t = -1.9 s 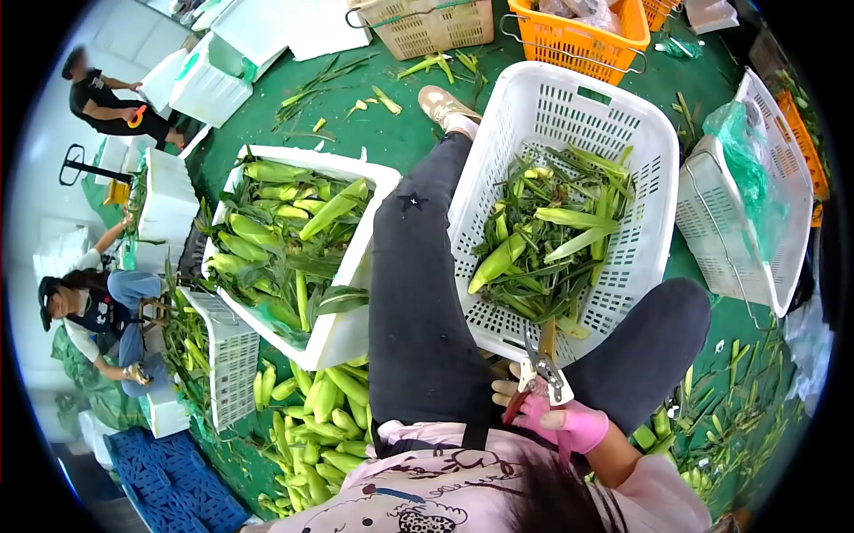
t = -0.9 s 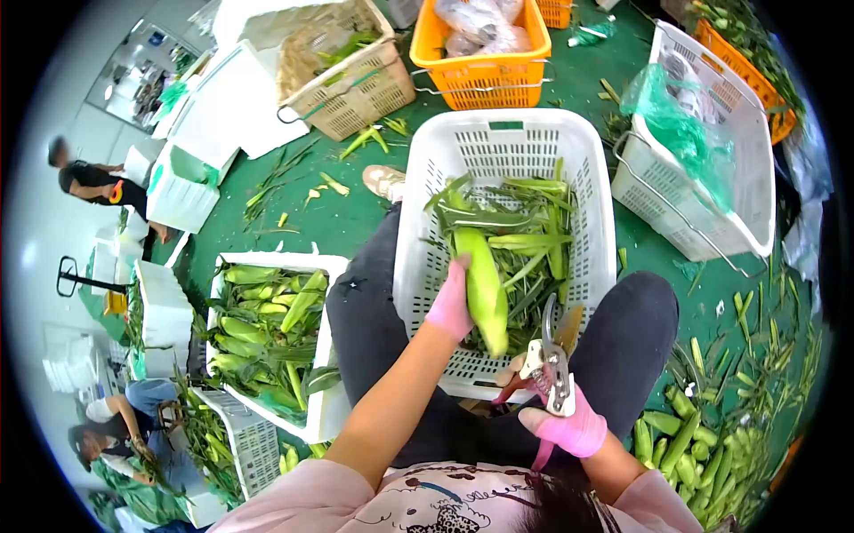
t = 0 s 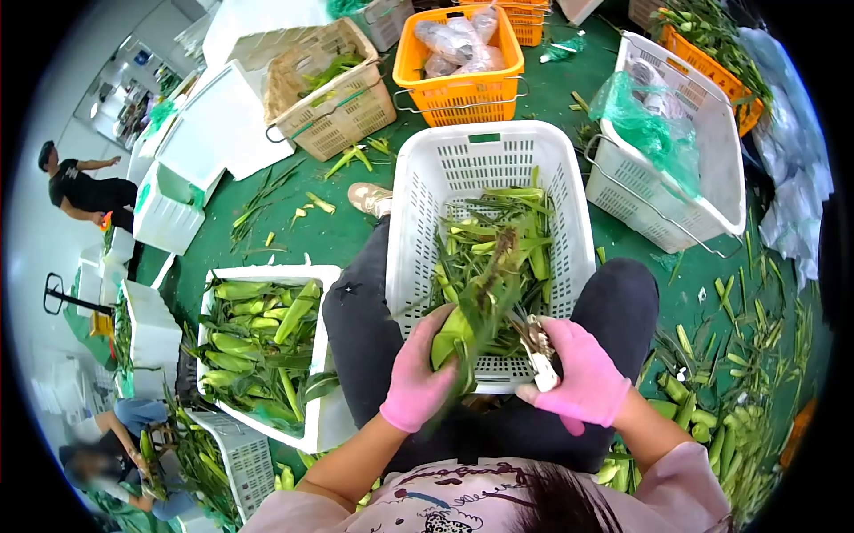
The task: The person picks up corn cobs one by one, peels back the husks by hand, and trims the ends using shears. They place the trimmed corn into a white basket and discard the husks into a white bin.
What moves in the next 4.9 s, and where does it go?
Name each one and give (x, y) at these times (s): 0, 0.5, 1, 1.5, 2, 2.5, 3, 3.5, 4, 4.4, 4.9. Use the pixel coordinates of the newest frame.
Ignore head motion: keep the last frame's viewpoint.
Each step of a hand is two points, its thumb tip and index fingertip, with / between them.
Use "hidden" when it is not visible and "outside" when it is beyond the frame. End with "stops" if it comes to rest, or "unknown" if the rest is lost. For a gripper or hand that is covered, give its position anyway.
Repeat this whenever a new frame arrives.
pruning shears: (536, 354) (544, 342) (508, 345) (496, 381) (495, 357) (494, 370) (512, 332) (546, 335) (620, 318) (586, 303) (446, 444)
corn cob: (467, 326) (444, 353) (458, 324) (396, 291) (415, 313) (373, 380) (440, 359) (475, 350) (552, 325) (486, 331) (417, 385)
left hand: (466, 352)/(451, 310) (442, 362)/(458, 331) (467, 356)/(455, 310) (353, 283)/(368, 265) (365, 309)/(391, 293) (357, 327)/(403, 327) (454, 379)/(449, 334) (471, 354)/(488, 330) (495, 300)/(476, 273) (462, 314)/(483, 324) (419, 391)/(456, 395)
right hand: (524, 394)/(539, 322) (541, 382)/(526, 369) (496, 383)/(485, 346) (475, 417)/(483, 369) (475, 374)/(494, 326) (510, 415)/(468, 371) (484, 370)/(478, 351) (501, 361)/(498, 335) (576, 338)/(583, 307) (545, 327)/(546, 300) (443, 455)/(417, 430)

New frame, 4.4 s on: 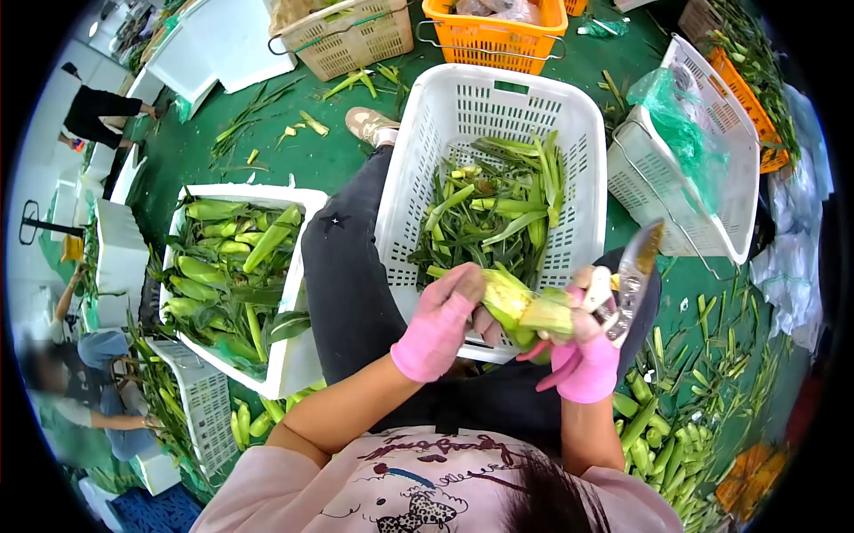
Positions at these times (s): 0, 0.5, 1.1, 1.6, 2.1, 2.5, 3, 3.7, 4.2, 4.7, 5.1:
pruning shears: (622, 296) (437, 423) (457, 385) (482, 359) (480, 348) (509, 327) (545, 365) (499, 317) (520, 366) (458, 283) (487, 228)
corn cob: (510, 304) (418, 345) hidden hidden hidden hidden hidden hidden hidden hidden hidden
corn cob: hidden hidden hidden (207, 277) (246, 263) (454, 244) (406, 276) (441, 255) (346, 340) (362, 356) (261, 430)
left hand: (482, 278)/(498, 291) (410, 356)/(449, 364) (324, 529)/(314, 529) (205, 283)/(213, 268) (202, 240)/(240, 220) (451, 292)/(432, 238) (425, 263)/(436, 240) (352, 235)/(387, 228) (323, 264)/(383, 276) (345, 319)/(388, 327) (242, 421)/(262, 403)
right hand: (575, 313)/(577, 281) (430, 433)/(406, 405) (438, 394)/(423, 378) (487, 378)/(466, 355) (461, 401)/(450, 334) (486, 363)/(493, 297) (512, 426)/(496, 362) (471, 336)/(502, 288) (529, 424)/(482, 381) (438, 309)/(433, 283) (471, 252)/(464, 249)

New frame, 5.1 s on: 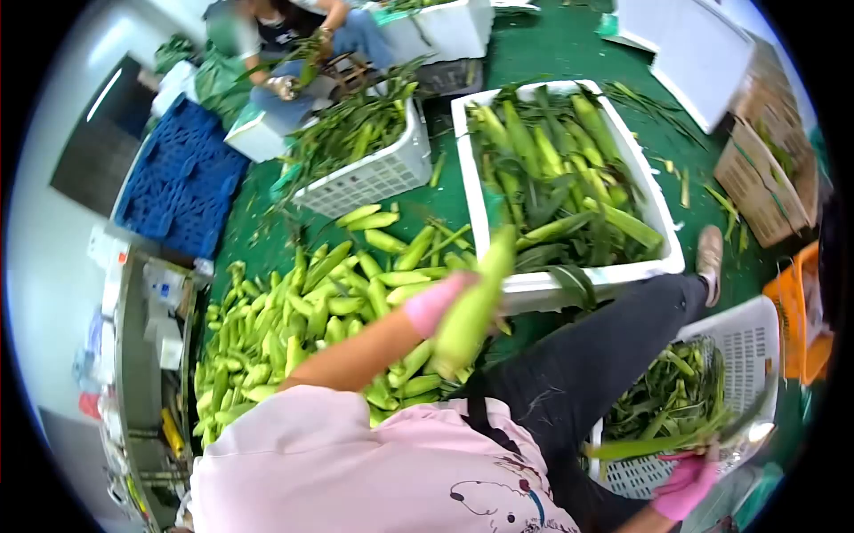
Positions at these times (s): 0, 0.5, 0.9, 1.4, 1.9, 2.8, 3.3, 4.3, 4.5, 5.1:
pruning shears: (727, 446) (618, 457) (635, 480) (672, 480) (652, 505) (688, 492) (728, 490) (677, 502) (685, 517) (664, 491)
corn cob: hidden hidden hidden (712, 245) (748, 363) (700, 445) (676, 473) (699, 422) (695, 414) (685, 451)
left hand: (479, 285)/(500, 293) (462, 185)/(465, 192) (528, 156)/(516, 157) (697, 233)/(719, 256) (732, 394)/(742, 362) (679, 454)/(683, 449) (651, 481)/(699, 445) (714, 413)/(716, 399) (717, 392)/(714, 400) (663, 460)/(691, 439)
right hand: (714, 445)/(707, 434) (639, 469)/(626, 450) (631, 473)/(619, 449) (653, 496)/(664, 455) (616, 521)/(651, 481) (670, 508)/(668, 490) (711, 493)/(728, 469) (663, 494)/(677, 486) (675, 505)/(692, 506) (647, 498)/(676, 474)

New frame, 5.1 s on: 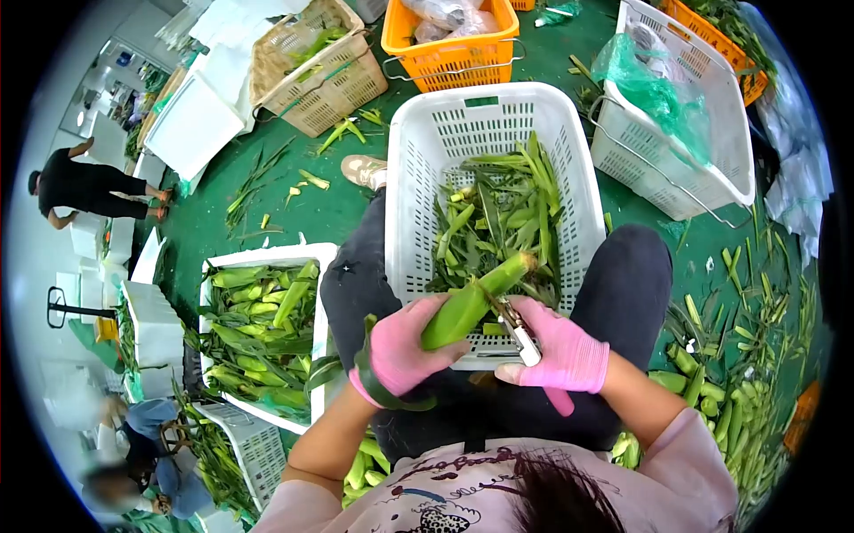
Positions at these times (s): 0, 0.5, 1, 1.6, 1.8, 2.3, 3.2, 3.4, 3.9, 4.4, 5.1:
pruning shears: (516, 330) (517, 363) (535, 306) (566, 326) (550, 340) (530, 335) (485, 353) (484, 362) (484, 375) (434, 308) (543, 256)
corn cob: (463, 309) (433, 344) (457, 333) (468, 335) (465, 327) (464, 334) outside hidden hidden hidden hidden
corn cob: hidden hidden hidden hidden hidden hidden (208, 360) (208, 360) (220, 339) (306, 296) (451, 315)
left hand: (459, 347)/(449, 300) (425, 372)/(457, 340) (457, 349)/(460, 296) (479, 366)/(467, 296) (473, 351)/(447, 308) (424, 350)/(445, 326) (351, 532)/outside outside (234, 330)/(238, 332) (352, 361)/(333, 298) (446, 349)/(452, 297)
right hand: (503, 371)/(507, 304) (514, 410)/(488, 371) (501, 342)/(492, 320) (516, 367)/(511, 347) (501, 364)/(502, 349) (496, 358)/(491, 346) (478, 365)/(468, 345) (478, 370)/(470, 352) (470, 394)/(461, 367) (432, 352)/(425, 290) (519, 295)/(509, 273)

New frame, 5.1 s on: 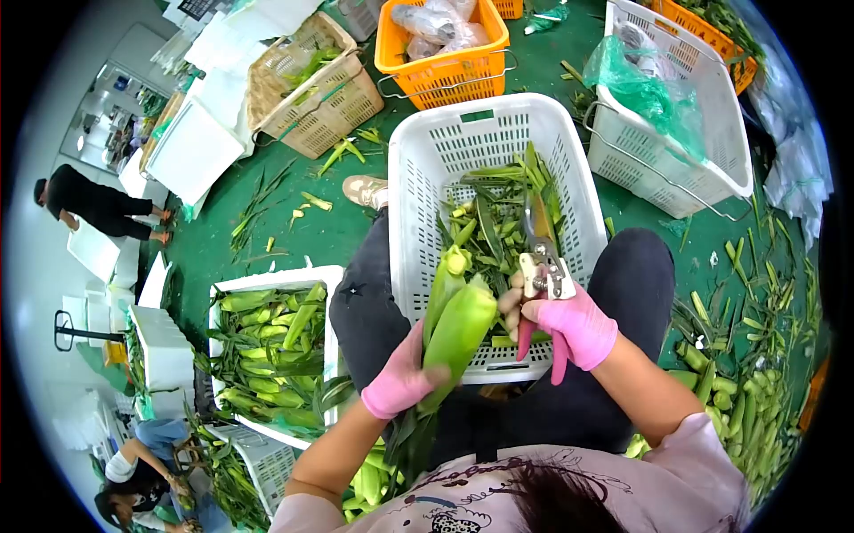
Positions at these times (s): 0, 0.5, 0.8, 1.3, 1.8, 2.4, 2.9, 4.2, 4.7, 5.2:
pruning shears: (544, 270) (659, 292) (559, 363) (527, 340) (541, 368) (515, 359) (536, 323) (466, 385) (491, 381) (504, 376)
corn cob: (456, 336) (576, 297) (498, 339) (439, 338) (445, 397) (455, 353) (445, 359) hidden hidden hidden
left hand: (454, 367)/(458, 315) (466, 287)/(471, 276) (490, 293)/(520, 286) (456, 347)/(450, 306) (428, 381)/(486, 395) (459, 377)/(449, 330) (453, 369)/(448, 327) (293, 464)/(294, 457) (300, 355)/(296, 345) (302, 357)/(293, 332)
right hand: (523, 310)/(513, 289) (590, 327)/(619, 258) (517, 373)/(553, 321) (517, 388)/(519, 315) (544, 407)/(520, 360) (508, 393)/(515, 330) (506, 366)/(498, 343) (472, 396)/(459, 389) (502, 382)/(481, 379) (509, 385)/(487, 380)

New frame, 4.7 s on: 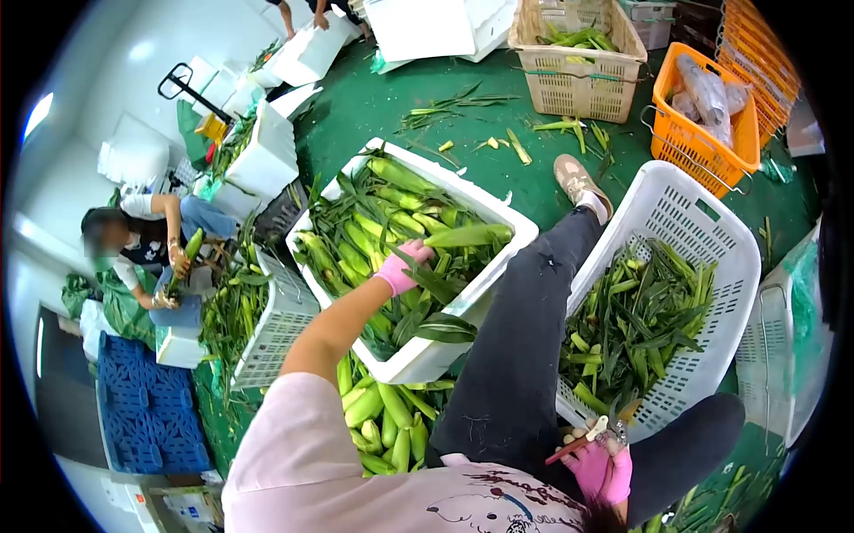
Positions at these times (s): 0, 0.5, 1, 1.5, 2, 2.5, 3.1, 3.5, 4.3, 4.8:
pruning shears: (603, 432) (616, 436) (600, 442) (605, 450) (655, 448) (685, 434) (650, 453) (641, 464) (647, 418) (604, 462)
corn cob: hidden hidden (363, 359) (446, 339) (545, 392) (647, 378) (570, 438) (570, 430) (637, 353) (611, 357)
left hand: (426, 266)/(429, 254) (424, 269)/(431, 241) (359, 344)/(374, 336) (453, 320)/(428, 303) (537, 361)/(565, 324) (637, 415)/(656, 357) (601, 419)/(608, 440) (572, 412)/(596, 442) (624, 342)/(635, 305) (617, 297)/(649, 339)
right hand: (615, 440)/(593, 423) (617, 446)/(598, 428) (595, 478)/(575, 429) (601, 472)/(581, 438) (636, 483)/(637, 425) (659, 465)/(693, 406) (630, 478)/(640, 433) (622, 497)/(621, 459) (625, 447)/(629, 402) (577, 493)/(578, 461)

